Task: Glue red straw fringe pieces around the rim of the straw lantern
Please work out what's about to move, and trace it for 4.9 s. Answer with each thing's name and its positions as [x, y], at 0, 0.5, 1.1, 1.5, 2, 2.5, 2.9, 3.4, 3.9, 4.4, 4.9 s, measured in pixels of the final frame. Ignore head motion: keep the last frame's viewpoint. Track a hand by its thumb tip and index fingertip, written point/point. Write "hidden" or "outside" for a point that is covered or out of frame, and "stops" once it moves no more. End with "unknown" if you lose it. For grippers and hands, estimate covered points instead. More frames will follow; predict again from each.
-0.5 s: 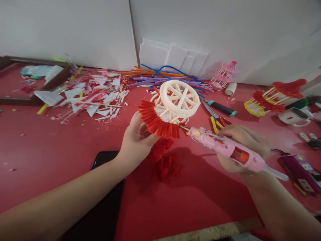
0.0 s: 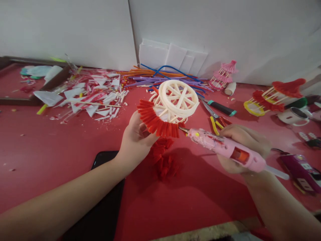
cream straw lantern with red fringe: [169, 110] [167, 108] [155, 103] [155, 103] [167, 112] [174, 116] [172, 115] [174, 115] [173, 114] [176, 115] [176, 116]
pink hot glue gun: [226, 148] [207, 144] [193, 141] [190, 138] stops
short red straw fringe piece: hidden hidden hidden hidden [196, 136] [186, 138] [185, 135] [186, 138] [186, 138] [189, 139] [190, 140]
left hand: [167, 132]/[158, 116] [165, 130]/[156, 112] [168, 128]/[155, 110] [165, 128]/[152, 105] [174, 137]/[156, 109] [175, 138]/[159, 113] [175, 137]/[160, 112] [179, 140]/[162, 108] [178, 141]/[160, 112] [181, 144]/[164, 113] [181, 144]/[166, 110]

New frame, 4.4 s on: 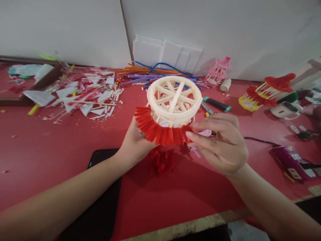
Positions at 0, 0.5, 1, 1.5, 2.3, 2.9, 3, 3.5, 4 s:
cream straw lantern with red fringe: [170, 112] [170, 113] [172, 114] [176, 117] [179, 120] [178, 120] [179, 121] [179, 120] [181, 122]
left hand: [176, 140]/[159, 110] [176, 140]/[160, 106] [175, 141]/[161, 112] [174, 141]/[164, 115] [174, 143]/[168, 107] [171, 143]/[165, 114] [171, 142]/[164, 115] [170, 143]/[163, 115] [171, 144]/[166, 110]
right hand: [190, 140]/[188, 136] [189, 143]/[191, 141] [188, 147]/[188, 143] [187, 154]/[191, 146] [191, 166]/[190, 144] [188, 158]/[187, 143] [187, 156]/[187, 143] [186, 154]/[187, 142] [189, 164]/[187, 144]

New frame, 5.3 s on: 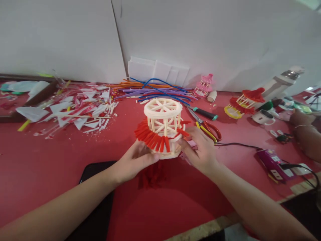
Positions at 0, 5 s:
cream straw lantern with red fringe: [162, 127] [140, 128]
left hand: [165, 155]/[169, 140] [160, 146]/[154, 131]
right hand: [180, 142]/[179, 139] [190, 147]/[182, 140]

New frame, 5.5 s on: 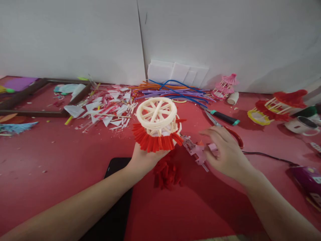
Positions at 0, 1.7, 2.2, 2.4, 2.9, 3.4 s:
cream straw lantern with red fringe: [157, 125] [158, 127] [151, 124] [153, 125] [157, 128] [158, 130]
pink hot glue gun: [196, 151] [196, 151] [206, 141] [233, 163] [214, 162] [214, 162]
left hand: [175, 143]/[169, 123] [172, 145]/[169, 136] [168, 141]/[161, 130] [169, 142]/[160, 131] [167, 147]/[162, 127] [171, 147]/[162, 126]
right hand: [207, 147]/[199, 136] [207, 151]/[199, 139] [213, 148]/[207, 139] [216, 157]/[217, 148] [208, 162]/[208, 156] [208, 161]/[210, 158]

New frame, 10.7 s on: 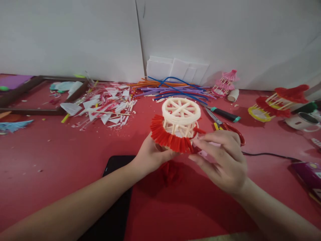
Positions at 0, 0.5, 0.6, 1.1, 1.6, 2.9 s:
left hand: [186, 154]/[180, 131] [184, 156]/[177, 130] [184, 156]/[177, 130] [185, 152]/[180, 135] [187, 154]/[183, 135] [180, 148]/[171, 124]
right hand: [193, 154]/[196, 144] [195, 158]/[193, 155] [195, 158]/[193, 155] [193, 156]/[199, 148] [198, 152]/[197, 147] [196, 152]/[195, 147]

